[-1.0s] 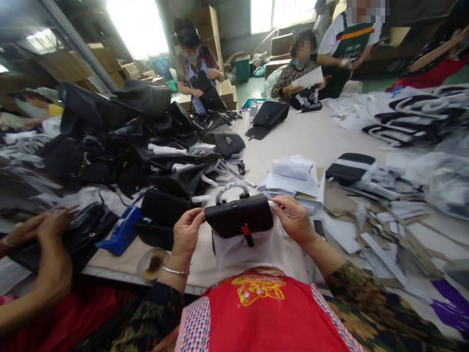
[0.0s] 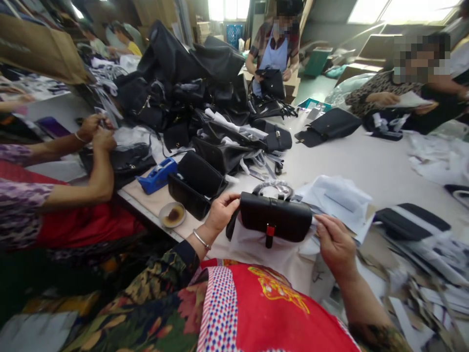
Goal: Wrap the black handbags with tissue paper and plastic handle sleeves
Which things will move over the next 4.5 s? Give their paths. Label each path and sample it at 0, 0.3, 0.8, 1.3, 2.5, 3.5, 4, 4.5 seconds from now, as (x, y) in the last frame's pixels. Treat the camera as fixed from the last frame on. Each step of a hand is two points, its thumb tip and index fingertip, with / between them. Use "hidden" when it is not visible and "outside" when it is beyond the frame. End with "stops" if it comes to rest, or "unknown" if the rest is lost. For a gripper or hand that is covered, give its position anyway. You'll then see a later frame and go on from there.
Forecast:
black handbag with flap and clasp: (274, 221) (277, 219) (271, 220) (269, 216) (262, 237) hidden hidden (378, 168)
black handbag with gold zipper: (227, 131) (227, 131) (227, 131) (227, 131) (227, 131) (227, 131) (227, 131) (219, 123)
left hand: (240, 200)/(241, 197) (244, 211)/(242, 197) (242, 214)/(237, 190) (239, 230)/(238, 208) (234, 218)/(237, 217) (236, 191)/(238, 193) (257, 150)/(259, 145) (212, 117)/(209, 117)
right hand: (318, 226)/(313, 216) (302, 227)/(303, 213) (317, 227)/(326, 206) (283, 214)/(286, 194) (285, 222)/(285, 221) unknown

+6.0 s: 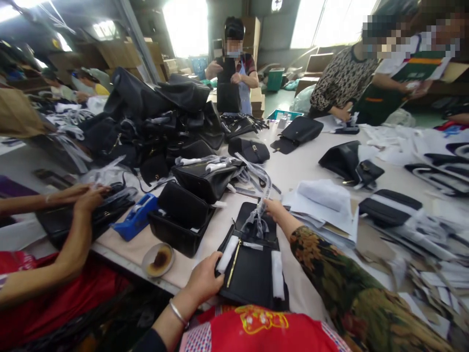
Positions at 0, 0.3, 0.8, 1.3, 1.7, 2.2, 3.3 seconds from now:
plastic-sleeved bag straps: (258, 191) (259, 186) (259, 193) (203, 198) (187, 192) (244, 242) (250, 232)
left hand: (221, 275)/(225, 258) (222, 260)/(220, 247) (248, 171)/(253, 174) (192, 166)/(208, 173) (149, 156)/(176, 175) (269, 247)/(259, 222) (249, 213)/(250, 215)
right hand: (261, 199)/(263, 202) (255, 196)/(256, 196) (270, 215)/(266, 213) (258, 223)/(256, 214) (259, 228)/(259, 227) (267, 192)/(261, 192) (254, 268)/(254, 274)

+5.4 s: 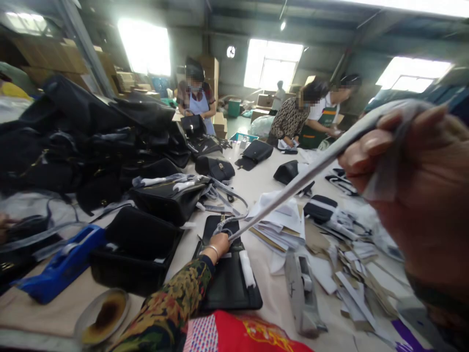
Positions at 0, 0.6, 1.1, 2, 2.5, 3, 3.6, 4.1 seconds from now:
plastic-sleeved bag straps: (308, 176) (269, 186) (244, 232) (239, 237) (265, 263) (289, 255) (229, 235) (234, 236)
left hand: (235, 244)/(229, 244) (238, 238)/(232, 238) (257, 231)/(254, 237) (243, 225)/(247, 230) (226, 192)/(229, 194) (218, 209)/(226, 213) (241, 239)/(241, 241) (241, 256)/(241, 264)

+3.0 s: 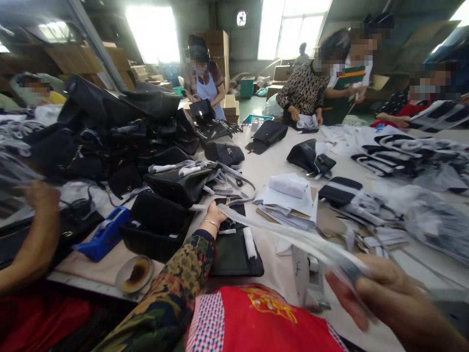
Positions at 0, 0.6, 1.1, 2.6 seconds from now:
plastic-sleeved bag straps: (293, 237) (226, 215) (232, 216) (228, 223)
left hand: (221, 192)/(230, 196) (236, 219)/(238, 221) (236, 235)/(237, 242) (237, 255)/(242, 259)

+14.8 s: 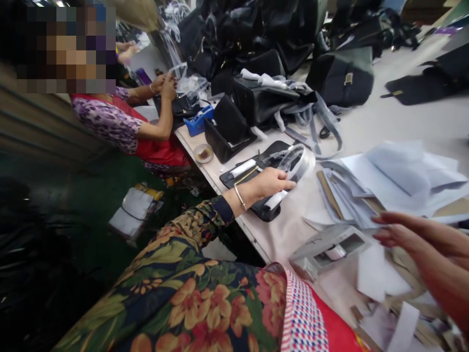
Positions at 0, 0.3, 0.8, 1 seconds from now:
plastic-sleeved bag straps: (297, 166) (282, 171) (272, 183) (275, 184)
left hand: (298, 186)/(284, 189) (282, 190)/(271, 196) (277, 200)/(271, 204) (281, 200)/(274, 203)

